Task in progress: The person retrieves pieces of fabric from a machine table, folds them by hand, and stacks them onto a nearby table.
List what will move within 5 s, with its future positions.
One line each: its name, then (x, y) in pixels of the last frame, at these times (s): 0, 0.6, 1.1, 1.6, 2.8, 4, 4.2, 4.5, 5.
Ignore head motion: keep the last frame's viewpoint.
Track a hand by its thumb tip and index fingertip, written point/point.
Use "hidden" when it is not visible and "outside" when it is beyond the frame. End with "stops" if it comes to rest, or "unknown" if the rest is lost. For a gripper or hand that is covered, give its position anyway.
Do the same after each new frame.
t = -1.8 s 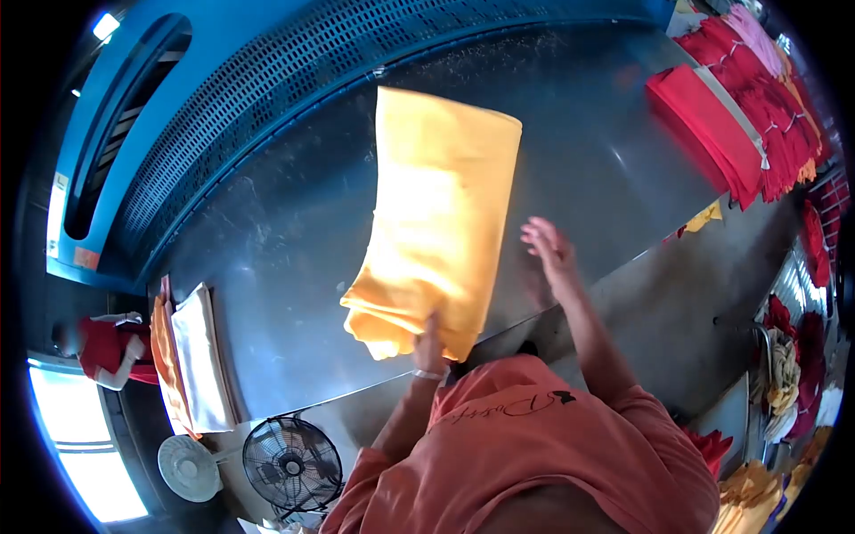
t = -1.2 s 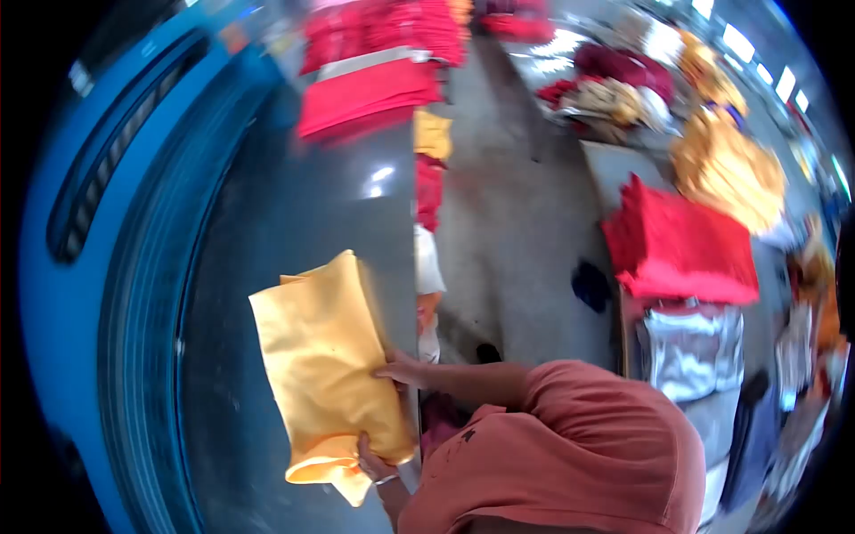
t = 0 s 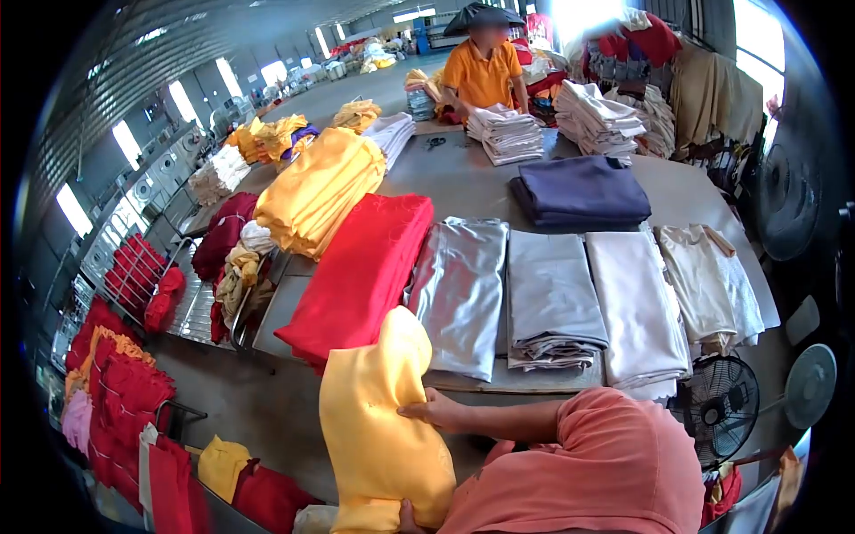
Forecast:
yellow cloth: (379, 430) (410, 484) (406, 478) (322, 461) hidden hidden hidden hidden hidden
left hand: (394, 481)/(401, 471) (428, 506)/(428, 494) (422, 484)/(418, 485) (348, 531)/(345, 528) outside outside outside outside unknown
right hand: (398, 410)/(392, 407) (422, 432)/(414, 427) (406, 436)/(401, 434) (317, 448)/(315, 443) (309, 484)/(311, 485) outside outside (146, 527)/(136, 522) outside

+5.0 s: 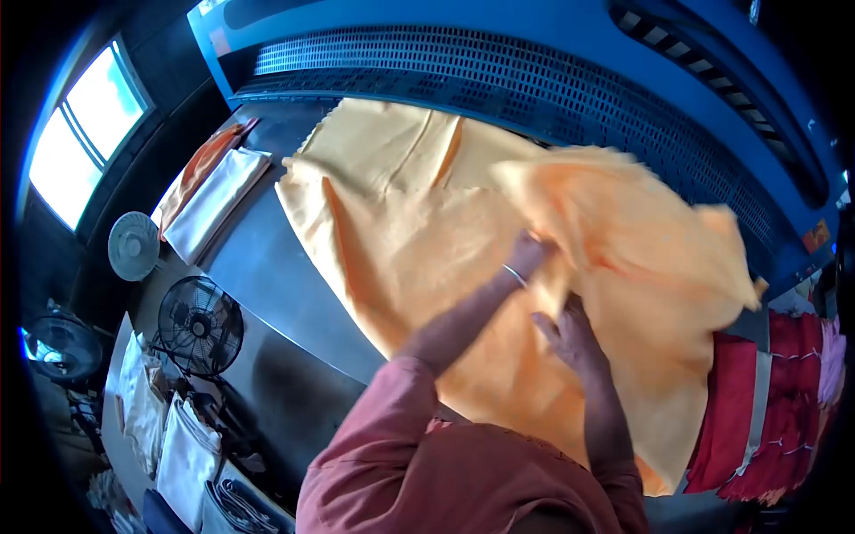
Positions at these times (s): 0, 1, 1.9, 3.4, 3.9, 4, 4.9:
yellow cloth: (521, 280) (549, 289) (592, 390) (574, 373) (554, 528) outside outside
left hand: (548, 238)/(552, 241) (583, 383)/(583, 368) (464, 367)/(484, 345) (525, 323)/(514, 306) (561, 497)/(570, 486) outside outside
right hand: (551, 315)/(557, 293) (607, 453)/(623, 448) (668, 509)/(668, 495) (618, 455)/(619, 462) outside outside outside

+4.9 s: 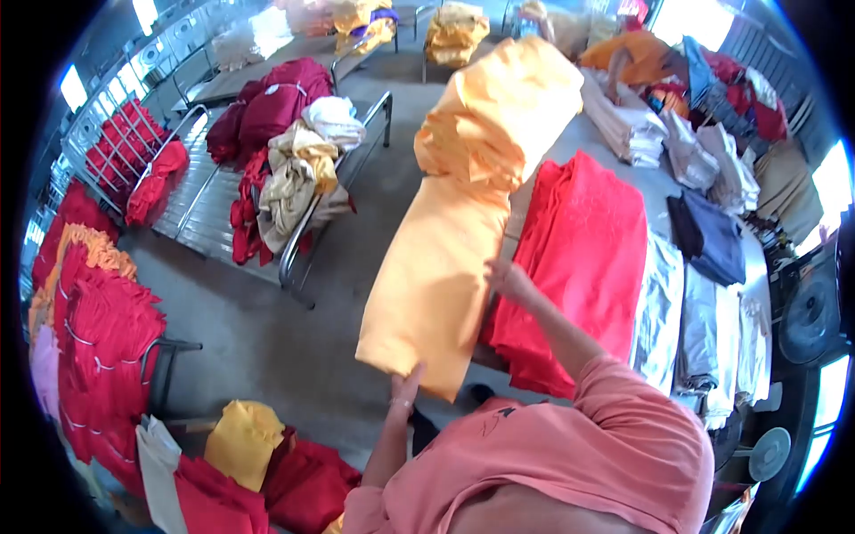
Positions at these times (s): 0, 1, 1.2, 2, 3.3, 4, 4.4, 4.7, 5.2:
yellow cloth: (434, 283) (435, 278) (435, 278) (435, 278) (451, 241) (463, 229) (472, 235) stops
stack of folded yellow cloths: (500, 113) (500, 113) (500, 111) (500, 121) (552, 72) stops
left hand: (422, 365)/(414, 362) (456, 167)/(452, 178) (454, 149)/(460, 159) (470, 136)/(475, 137) (420, 252)/(402, 232) (450, 307)/(453, 281) (408, 281)/(381, 267) (419, 297)/(389, 275) (433, 246)/(421, 220)
right hand: (485, 275)/(486, 264) (560, 156)/(567, 155) (551, 147)/(561, 149) (544, 131)/(538, 131) (513, 177)/(513, 182) (465, 294)/(468, 282) (486, 379)/(479, 371) (530, 408)/(523, 403) (515, 377)/(512, 376)

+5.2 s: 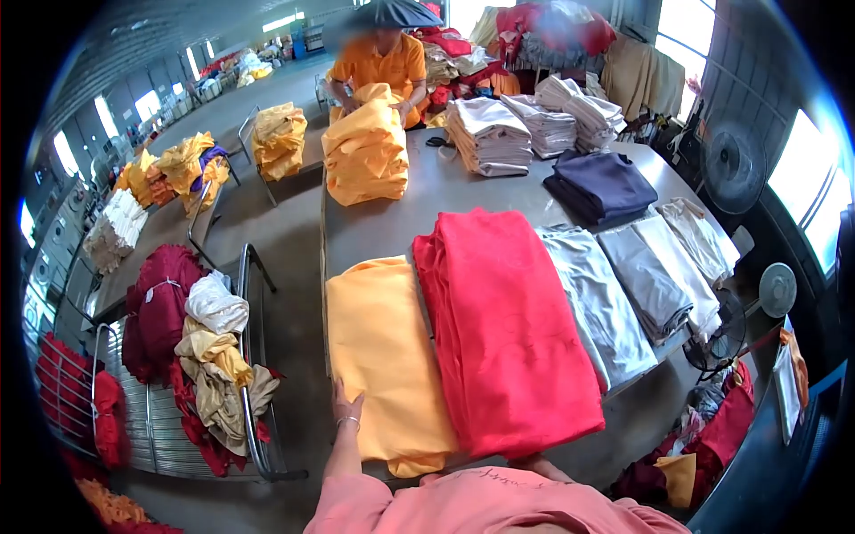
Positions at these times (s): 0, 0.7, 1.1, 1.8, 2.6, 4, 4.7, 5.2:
left hand: (364, 395)/(339, 379) (382, 212)/(368, 188) (363, 399)/(336, 383) (408, 414)/(395, 388) (484, 439)/(475, 419) (671, 453)/(671, 452) (673, 446)/(670, 445) (692, 408)/(689, 409)
right hand: (507, 457)/(505, 455) (508, 478)/(508, 477) (523, 484)/(520, 483) (511, 477)/(510, 477) (597, 510)/(593, 512) (716, 509)/(714, 506) (730, 492)/(728, 489) (761, 453)/(758, 452)

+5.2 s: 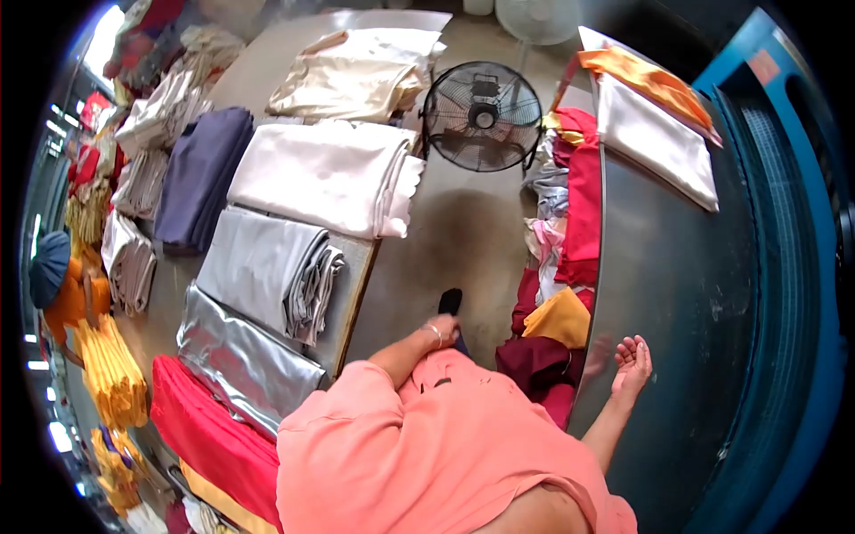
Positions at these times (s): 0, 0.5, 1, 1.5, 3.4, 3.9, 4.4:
left hand: (455, 333)/(458, 329) (387, 224)/(374, 194) (340, 194)/(316, 179) (313, 204)/(292, 212) unknown
right hand: (643, 344)/(638, 336) (636, 309)/(633, 305) stops

